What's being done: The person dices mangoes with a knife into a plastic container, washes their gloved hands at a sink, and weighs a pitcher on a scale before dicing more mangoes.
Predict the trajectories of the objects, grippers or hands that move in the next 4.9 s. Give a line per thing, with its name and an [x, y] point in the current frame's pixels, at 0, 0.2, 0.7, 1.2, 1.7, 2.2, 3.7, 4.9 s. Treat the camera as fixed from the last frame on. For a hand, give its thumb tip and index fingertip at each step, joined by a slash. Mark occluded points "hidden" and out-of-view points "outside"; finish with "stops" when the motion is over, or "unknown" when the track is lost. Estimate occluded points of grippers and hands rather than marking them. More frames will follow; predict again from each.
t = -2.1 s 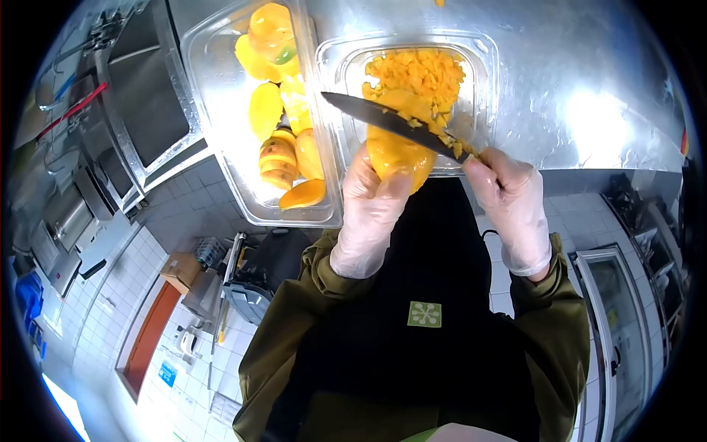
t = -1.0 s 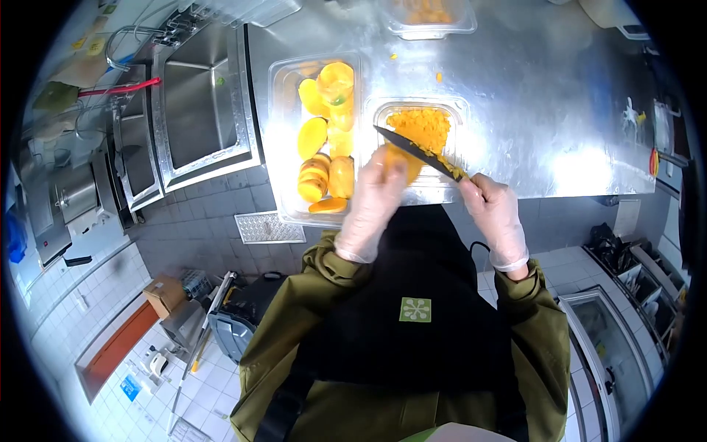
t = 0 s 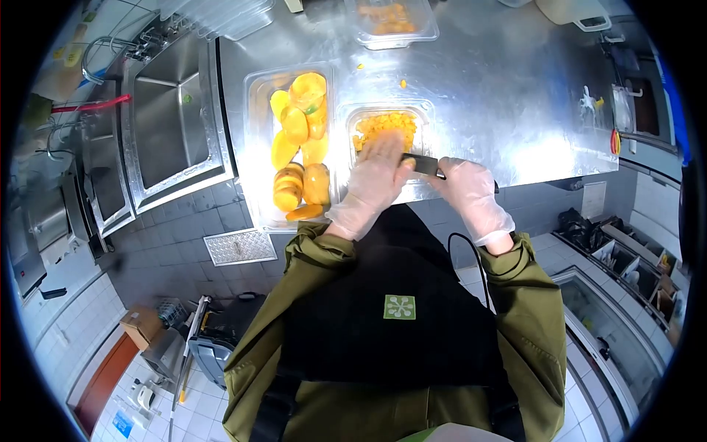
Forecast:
black-handled kitchen knife: [426, 166] [444, 166] [436, 151] [405, 141] [425, 158] [451, 161] [436, 158] [366, 123]
left hand: [410, 164]/[399, 135] [395, 148]/[378, 132] [383, 152]/[385, 141] [413, 164]/[418, 155] [409, 152]/[407, 142] [359, 133]/[358, 131] [294, 121]/[279, 111] [275, 158]/[260, 140]
right hand: [432, 178]/[446, 173] [460, 184]/[475, 178] [460, 170]/[451, 186] [430, 154]/[421, 176] [445, 167]/[439, 194] [475, 173]/[469, 209] [459, 174]/[434, 177] [368, 151]/[353, 148]

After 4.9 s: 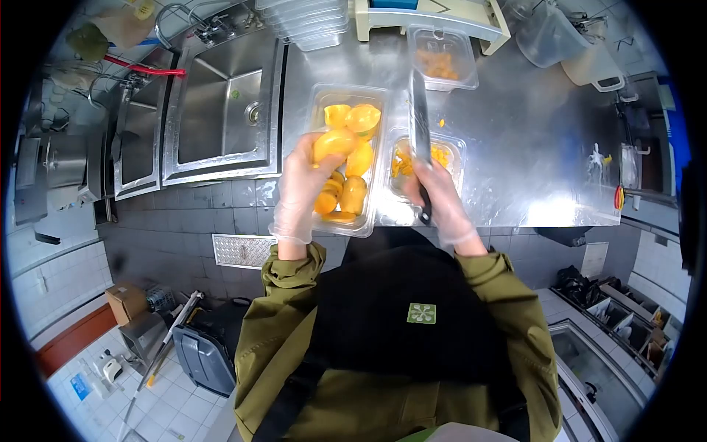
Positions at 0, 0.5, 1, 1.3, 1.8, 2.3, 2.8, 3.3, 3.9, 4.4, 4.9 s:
black-handled kitchen knife: [421, 141] [478, 168] [501, 183] [500, 185] [495, 189] [493, 179] [450, 155] [451, 190] [448, 197] [454, 191] [455, 200]
oval mango half: [334, 145] [457, 179] [477, 197] [477, 199] [474, 202] [468, 188] [419, 168] [425, 155] [425, 152] [429, 149] [431, 150]
left hand: [341, 154]/[329, 136] [449, 180]/[459, 161] [416, 168]/[429, 164] [418, 168]/[425, 164] [420, 174]/[431, 171] [426, 172]/[426, 163] [397, 147]/[424, 147] [408, 132]/[443, 135] [411, 130]/[441, 141] [417, 125]/[447, 129] [420, 128]/[450, 140]
right hand: [421, 162]/[405, 160] [473, 183]/[464, 172] [492, 202]/[484, 188] [493, 202]/[482, 188] [489, 206]/[477, 193] [485, 193]/[475, 182] [446, 178]/[443, 175] [472, 241]/[474, 207] [468, 257]/[464, 216] [474, 250]/[473, 213] [480, 266]/[472, 219]

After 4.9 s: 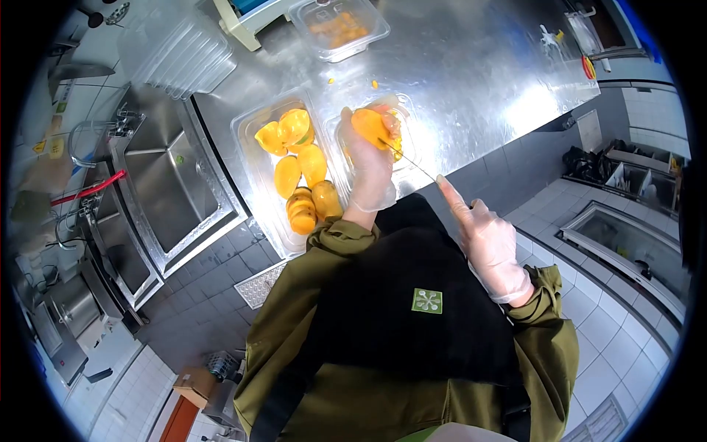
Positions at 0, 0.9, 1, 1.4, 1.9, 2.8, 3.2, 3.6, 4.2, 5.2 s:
black-handled kitchen knife: [420, 168] [434, 178] [433, 167] [430, 168] [433, 166] [448, 170] [466, 184] [430, 192] [412, 187] [401, 179]
oval mango half: [370, 128] [375, 131] [375, 132] [386, 133] [383, 137] [348, 140] [357, 192] [391, 171] [374, 158] [367, 141]
left hand: [346, 111]/[384, 107] [346, 112]/[385, 106] [348, 113]/[384, 103] [353, 118]/[398, 116] [349, 120]/[393, 116] [315, 132]/[352, 121] [332, 184]/[358, 164] [357, 177]/[376, 142] [340, 159]/[368, 126] [328, 141]/[361, 112]
right hand: [478, 222]/[446, 181] [486, 228]/[461, 190] [484, 222]/[464, 185] [478, 220]/[452, 182] [486, 223]/[463, 183] [476, 206]/[468, 173] [484, 179]/[463, 168] [467, 176]/[445, 168] [446, 172]/[417, 159] [440, 167]/[411, 154]

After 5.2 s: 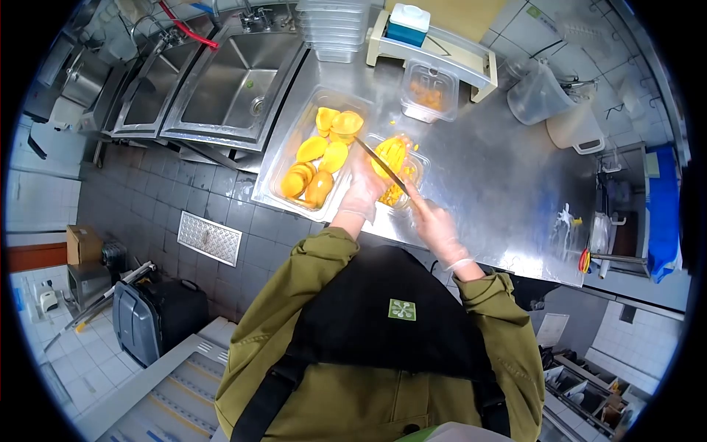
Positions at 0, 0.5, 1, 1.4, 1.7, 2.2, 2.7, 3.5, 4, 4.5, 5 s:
black-handled kitchen knife: [393, 177] [405, 166] [407, 165] [404, 171] [404, 172] [402, 177] [411, 201] [153, 201] hidden hidden hidden
oval mango half: [388, 157] [391, 158] [390, 163] [388, 165] [390, 166] [391, 167] [345, 174] [120, 198] [78, 228] [79, 183] [88, 150]
metal faucet lever: hidden hidden hidden hidden hidden hidden hidden [171, 38] [171, 38] [190, 32] [194, 34]
left hand: [366, 137]/[399, 137] [366, 140]/[401, 136] [370, 140]/[402, 142] [366, 140]/[398, 141] [367, 142]/[402, 143] [369, 142]/[402, 145] [332, 156]/[350, 150] [114, 194]/[118, 183] [74, 228]/[75, 222] [76, 181]/[79, 177] [87, 148]/[90, 144]
right hand: [419, 211]/[408, 181] [430, 205]/[415, 173] [430, 200]/[416, 169] [428, 203]/[415, 177] [430, 204]/[415, 176] [426, 210]/[412, 178] [416, 215]/[415, 200] [144, 115]/[145, 118] [148, 54]/[152, 52] [186, 35]/[192, 29] [153, 62]/[159, 67]

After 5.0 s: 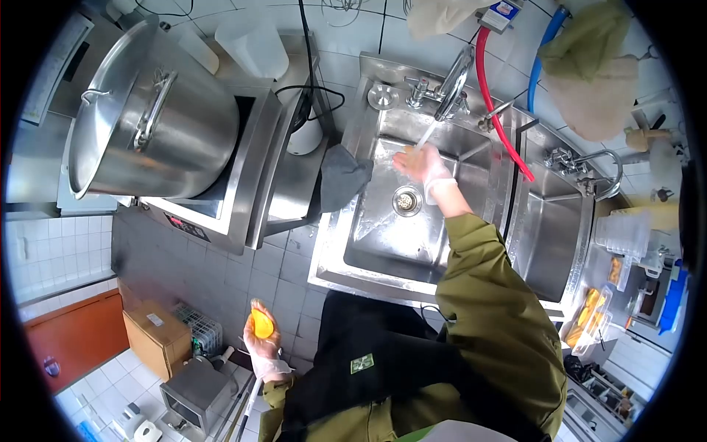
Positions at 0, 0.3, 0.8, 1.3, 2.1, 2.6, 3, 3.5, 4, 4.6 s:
oval mango half: [261, 324] [262, 327] [260, 341] [236, 340] [109, 318] [72, 256] [68, 213] [71, 191] stops
left hand: [252, 318]/[253, 304] [251, 321]/[253, 308] [250, 337]/[249, 325] [225, 338]/[223, 324] [105, 316]/[103, 308] [69, 252]/[69, 247] [67, 208]/[68, 203] [70, 186]/[71, 182] stops
right hand: [411, 141]/[400, 144] [410, 141]/[403, 149] [471, 119]/[472, 115] [517, 161]/[507, 171] [120, 285]/[127, 280] [88, 167]/[98, 159] [97, 135]/[103, 125] [95, 135]/[98, 130] [99, 130]/[107, 125] [85, 148]/[95, 140]

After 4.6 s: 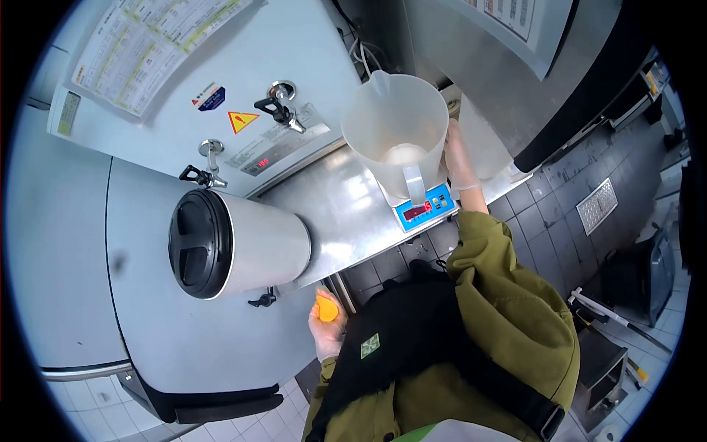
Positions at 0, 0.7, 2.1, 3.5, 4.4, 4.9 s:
translucent plastic pitcher: [398, 135] [398, 135] [322, 210] stops
right hand: [452, 123]/[438, 120] [420, 192]/[411, 192] [339, 262]/[341, 257] [416, 114]/[430, 116] [420, 106]/[432, 108] [421, 105]/[431, 107]

